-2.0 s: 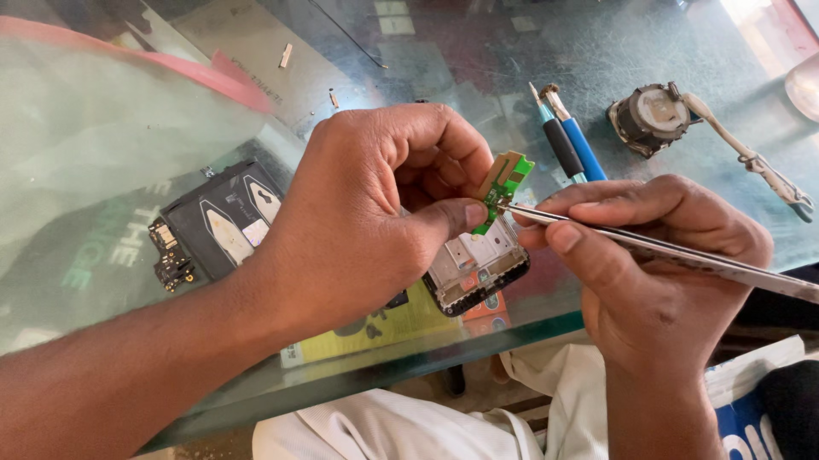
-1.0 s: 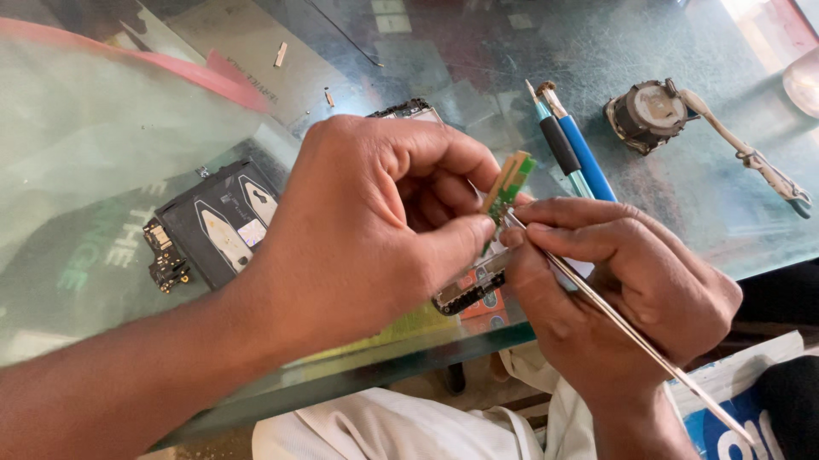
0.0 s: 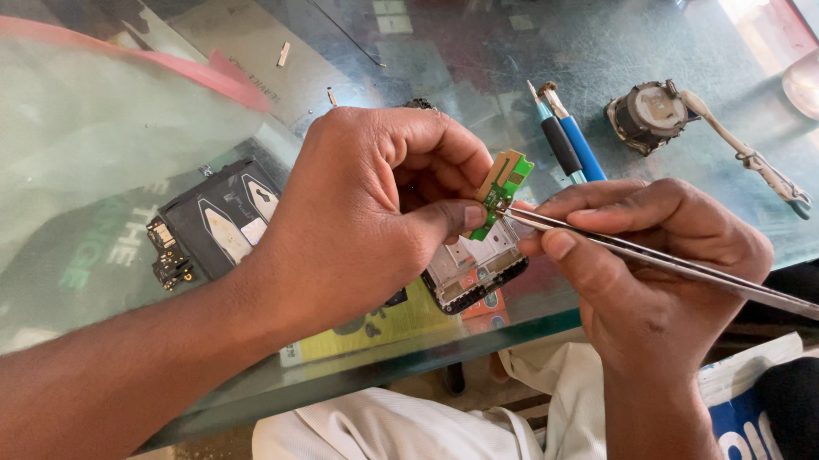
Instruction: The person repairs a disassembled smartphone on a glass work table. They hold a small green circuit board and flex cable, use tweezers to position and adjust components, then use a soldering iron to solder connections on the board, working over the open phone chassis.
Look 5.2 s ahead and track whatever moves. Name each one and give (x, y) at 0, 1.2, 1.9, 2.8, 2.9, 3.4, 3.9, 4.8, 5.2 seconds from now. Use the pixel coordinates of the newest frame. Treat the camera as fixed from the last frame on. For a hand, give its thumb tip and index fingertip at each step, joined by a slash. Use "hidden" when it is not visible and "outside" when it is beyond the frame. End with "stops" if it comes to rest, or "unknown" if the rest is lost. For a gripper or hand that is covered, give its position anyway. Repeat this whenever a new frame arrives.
small green circuit board: (498, 195) (518, 217) (500, 216) (466, 215) (468, 217) (465, 224) (466, 226) (471, 231) (469, 219)
metal tweezers: (668, 262) (795, 374) (717, 349) (626, 389) (625, 390) (607, 394) (641, 396) (696, 347) (684, 319)
left hand: (467, 214)/(484, 192) (482, 248)/(504, 214) (468, 243)/(491, 218) (446, 239)/(465, 209) (447, 240)/(462, 213) (437, 242)/(463, 216) (450, 247)/(458, 231) (455, 246)/(469, 218) (447, 235)/(480, 202)
right hand: (556, 216)/(581, 218) (609, 259)/(653, 270) (559, 245)/(600, 264) (507, 270)/(551, 283) (511, 267)/(552, 277) (489, 262)/(530, 279) (514, 263)/(545, 276) (566, 279)/(592, 239) (564, 279)/(598, 268)

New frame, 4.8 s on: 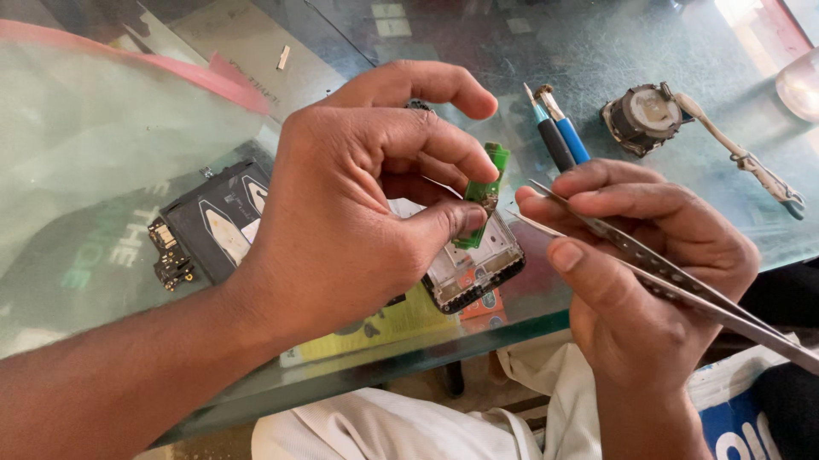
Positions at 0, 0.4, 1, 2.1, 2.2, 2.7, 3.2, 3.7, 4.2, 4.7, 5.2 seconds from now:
small green circuit board: (482, 195) (479, 188) (494, 206) (496, 206) (500, 206) (471, 216) (489, 209) (473, 219) (471, 219) (472, 198) (470, 202)
metal tweezers: (674, 284) (666, 264) (663, 258) (658, 244) (665, 247) (644, 296) (662, 261) (632, 318) (597, 350) (654, 279) (668, 269)
left hand: (468, 210)/(481, 184) (460, 204)/(489, 172) (481, 222)/(501, 186) (465, 220)/(514, 169) (487, 237)/(525, 170) (479, 239)/(501, 185) (510, 246)/(531, 166) (475, 239)/(504, 194) (474, 240)/(501, 197) (490, 232)/(514, 161) (477, 214)/(504, 159)
right hand: (565, 236)/(586, 200) (563, 238)/(592, 227) (566, 243)/(589, 238) (555, 225)/(565, 218) (564, 227)/(571, 223) (523, 236)/(548, 231) (554, 221)/(568, 220) (524, 235)/(550, 235) (507, 245)/(538, 256) (553, 242)/(575, 226) (597, 220)/(609, 204)

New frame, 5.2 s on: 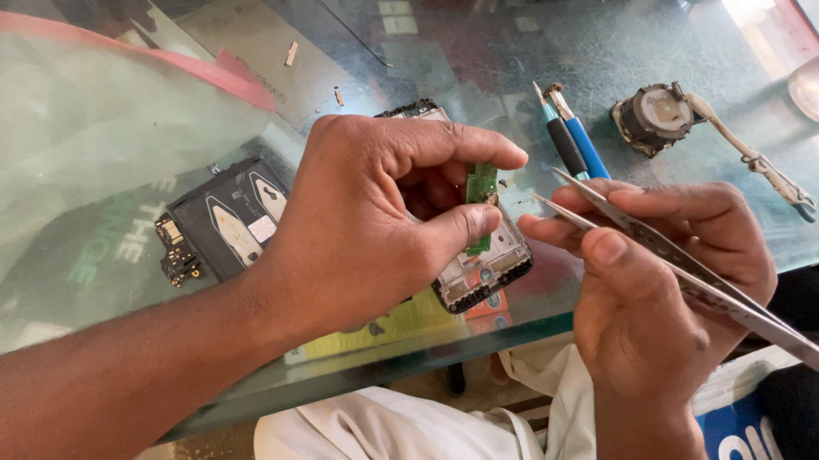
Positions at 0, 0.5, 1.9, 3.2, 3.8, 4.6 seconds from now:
small green circuit board: (481, 203) (477, 212) (483, 222) (487, 203) stops
metal tweezers: (685, 275) (671, 293) (644, 315) (655, 295) (643, 298) (655, 297)
left hand: (488, 215)/(517, 160) (472, 199)/(504, 169) (470, 221)/(507, 174) (473, 209)/(499, 149) (469, 211)/(496, 149) (478, 215)/(495, 166)
right hand: (612, 224)/(623, 207) (559, 234)/(592, 188) (534, 232)/(557, 223) (557, 237)/(573, 223) (530, 232)/(557, 220) (535, 237)/(568, 232)

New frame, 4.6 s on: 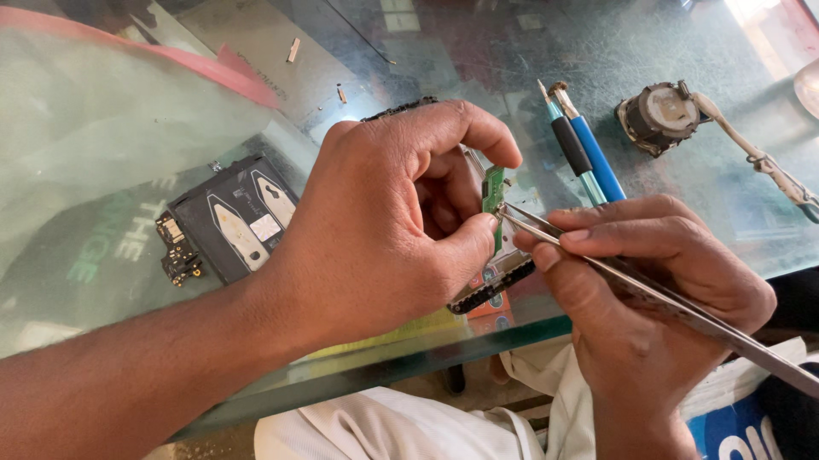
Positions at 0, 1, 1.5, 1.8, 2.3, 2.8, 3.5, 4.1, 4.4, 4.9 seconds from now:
small green circuit board: (494, 208) (499, 241) (495, 231) (492, 230) (492, 232) (491, 229) (493, 235) (506, 245) (483, 211) (488, 197)
metal tweezers: (665, 300) (678, 307) (660, 323) (651, 328) (655, 333) (658, 328) (661, 332) (700, 282) (700, 295) (703, 380)
left hand: (486, 217)/(504, 167) (507, 220)/(510, 209) (501, 210)/(497, 202) (500, 211)/(492, 203) (494, 220)/(489, 214) (495, 214)/(484, 204) (494, 218)/(485, 212) (506, 231)/(491, 222) (489, 198)/(487, 176) (487, 179)/(501, 151)
right hand: (543, 239)/(576, 234) (570, 242)/(605, 253) (549, 246)/(577, 262) (542, 244)/(570, 264) (545, 254)/(575, 257) (542, 245)/(582, 258) (544, 250)/(570, 265) (596, 243)/(623, 261) (615, 251)/(636, 264) (686, 360)/(649, 270)

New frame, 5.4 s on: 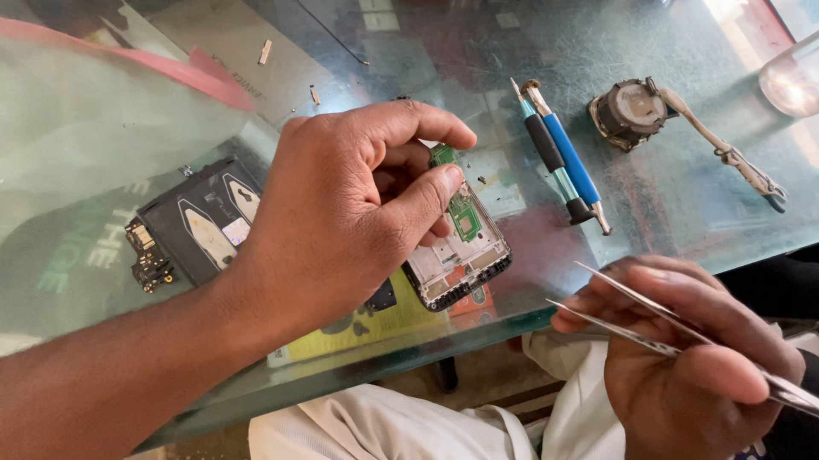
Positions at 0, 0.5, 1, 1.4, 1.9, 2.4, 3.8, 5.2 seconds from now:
small green circuit board: (456, 193) (451, 197) (451, 201) (454, 201) (464, 212) (461, 222) (468, 228) (478, 207)
metal tweezers: (691, 346) (647, 282) (599, 298) (627, 298) (622, 304) (616, 310) (636, 249) (651, 272)
left hand: (452, 174)/(467, 143) (447, 178)/(463, 149) (445, 190)/(458, 156) (448, 206)/(460, 158) (460, 215)/(470, 173) (459, 209)/(472, 182) (460, 214)/(483, 187) (432, 221)/(463, 210)
right hand: (738, 372)/(642, 285) (542, 231)/(561, 200) (498, 257)/(516, 203) (524, 232)/(542, 207) (516, 236)/(539, 223) (516, 239)/(537, 237) (549, 235)/(572, 230) (577, 229)/(632, 215)

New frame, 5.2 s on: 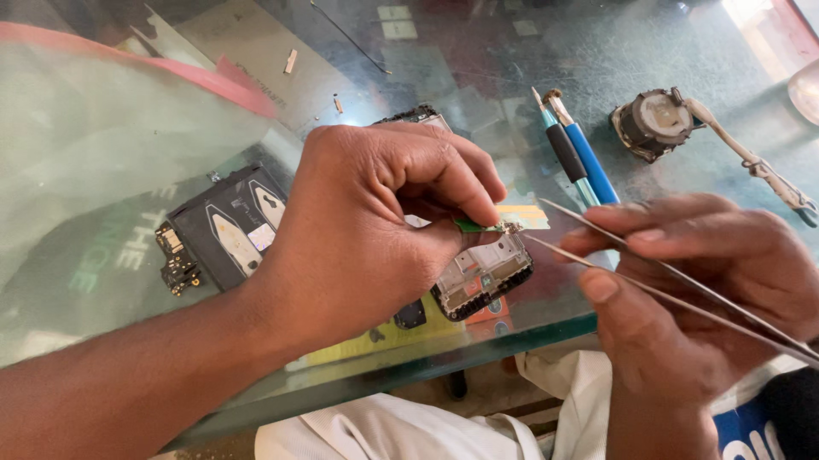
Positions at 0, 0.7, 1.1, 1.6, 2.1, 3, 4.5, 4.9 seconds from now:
small green circuit board: (503, 220) (529, 211) (525, 221) (520, 204) (520, 212) (517, 227) (520, 207) (522, 213)
metal tweezers: (685, 291) (680, 310) (678, 310) (680, 316) (683, 307) (684, 301) (691, 248) (692, 247)
left hand: (456, 232)/(488, 222) (498, 230)/(509, 212) (492, 228)/(505, 196) (492, 237)/(531, 141) (492, 249)/(542, 142) (490, 259)/(535, 177) (477, 227)/(531, 156) (483, 233)/(543, 167)
right hand: (606, 244)/(665, 231) (580, 248)/(624, 251) (568, 256)/(613, 229) (568, 261)/(622, 233) (580, 262)/(618, 237) (584, 244)/(607, 247) (615, 238)/(609, 233) (613, 235)/(607, 230)

